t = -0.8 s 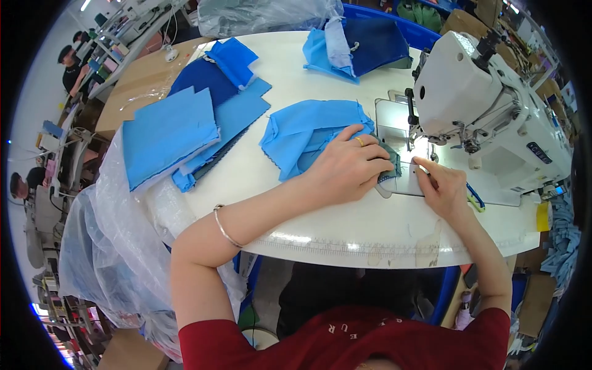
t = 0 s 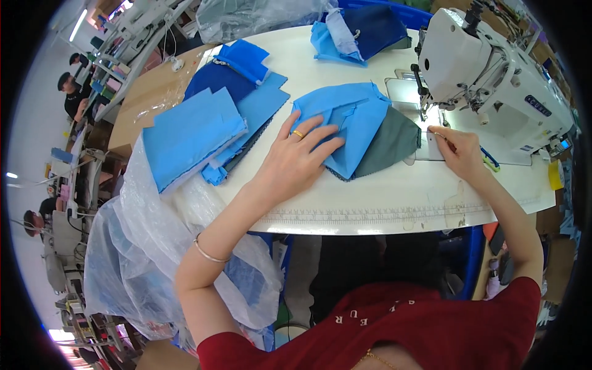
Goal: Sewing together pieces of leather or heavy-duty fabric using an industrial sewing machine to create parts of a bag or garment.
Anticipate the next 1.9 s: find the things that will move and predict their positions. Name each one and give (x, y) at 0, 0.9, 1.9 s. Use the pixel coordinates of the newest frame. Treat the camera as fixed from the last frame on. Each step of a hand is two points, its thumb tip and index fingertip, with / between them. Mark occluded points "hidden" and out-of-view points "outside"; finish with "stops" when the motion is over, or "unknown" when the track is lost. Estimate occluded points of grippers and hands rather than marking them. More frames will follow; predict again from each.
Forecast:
blue and gray-green sewn fabric piece: (356, 129) (329, 136) (366, 87)
left hand: (316, 160)/(341, 144) (260, 68)/(282, 86) (367, 130)/(379, 113)

